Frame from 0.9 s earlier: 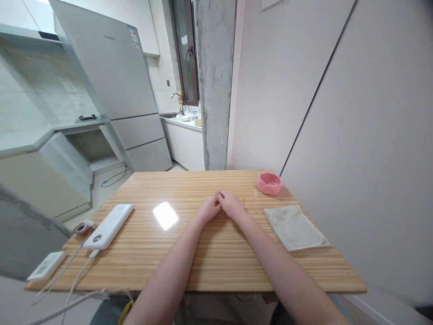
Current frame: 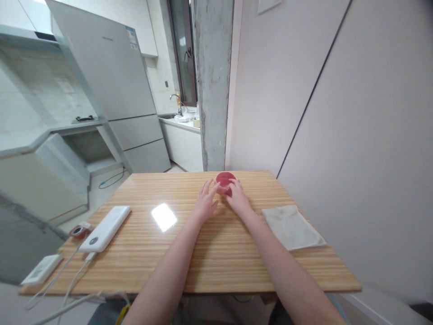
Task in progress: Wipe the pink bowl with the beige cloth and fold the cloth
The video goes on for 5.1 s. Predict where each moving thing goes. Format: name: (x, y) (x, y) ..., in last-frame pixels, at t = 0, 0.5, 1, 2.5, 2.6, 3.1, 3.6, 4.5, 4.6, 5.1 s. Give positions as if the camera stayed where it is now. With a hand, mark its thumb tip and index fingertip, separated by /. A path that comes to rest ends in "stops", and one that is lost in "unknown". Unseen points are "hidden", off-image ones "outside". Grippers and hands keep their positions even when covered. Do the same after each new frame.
pink bowl: (225, 181) (178, 183) (152, 190) (152, 192) (152, 192) (152, 192) (152, 192) (190, 180) (203, 184) (217, 192)
left hand: (215, 200)/(218, 187) (181, 195)/(177, 189) (159, 199)/(151, 194) (206, 201)/(210, 198) (215, 199)/(218, 199) (221, 207)/(225, 202) (221, 206)/(225, 203) (194, 188)/(194, 186) (206, 192)/(206, 191) (218, 202)/(217, 200)
right hand: (226, 194)/(225, 190) (217, 197)/(216, 187) (235, 201)/(234, 196) (218, 193)/(216, 184) (219, 191)/(215, 186) (215, 196)/(210, 200) (215, 195)/(210, 200) (230, 185)/(224, 187) (231, 185)/(227, 183) (224, 189)/(222, 185)

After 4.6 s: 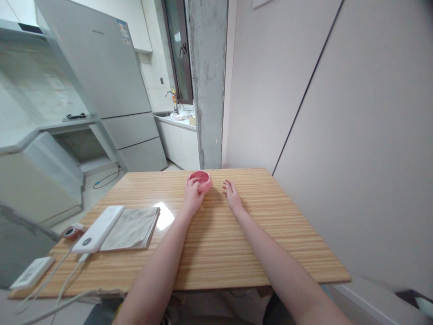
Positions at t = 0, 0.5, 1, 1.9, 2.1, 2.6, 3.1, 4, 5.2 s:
pink bowl: (200, 182) (213, 190) (213, 192) (213, 189) (213, 189) (212, 192) (213, 191) (212, 186) (211, 186)
beige cloth: (131, 227) (131, 227) (131, 227) (171, 217) (196, 208) (217, 181) (218, 190) stops
left hand: (203, 190)/(202, 189) (215, 200)/(214, 198) (172, 191)/(172, 182) (162, 210)/(164, 209) (191, 197)/(193, 196) (207, 188)/(207, 184) (208, 187)/(203, 181) (212, 185)/(204, 180) (211, 185)/(205, 181)
right hand: (227, 183)/(224, 181) (221, 187)/(219, 183) (221, 188)/(220, 184) (218, 187)/(223, 176) (207, 200)/(211, 182) (222, 191)/(218, 184) (211, 202)/(212, 195) (215, 198)/(211, 193) (214, 199)/(209, 189)

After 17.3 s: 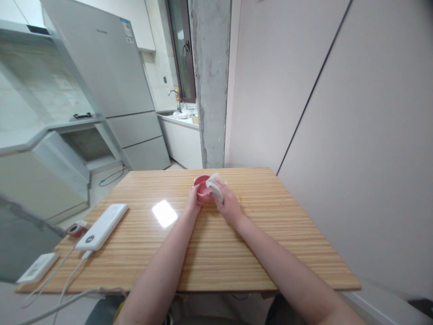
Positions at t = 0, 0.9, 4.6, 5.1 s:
beige cloth: (215, 187) (229, 182) (220, 201) (224, 198)
right hand: (214, 196)/(211, 183) (231, 181)/(224, 181) (223, 184)/(217, 185) (225, 183)/(220, 184)

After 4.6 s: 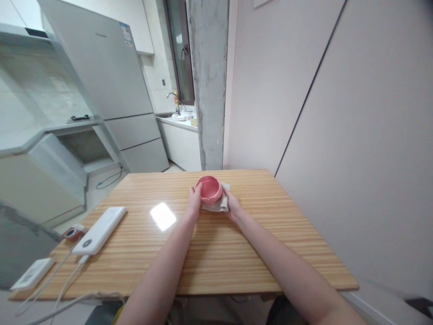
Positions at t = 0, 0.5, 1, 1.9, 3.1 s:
pink bowl: hidden hidden (199, 184) (265, 181) (265, 182)
beige cloth: (219, 203) (223, 200) (220, 200) (216, 202) (212, 194)

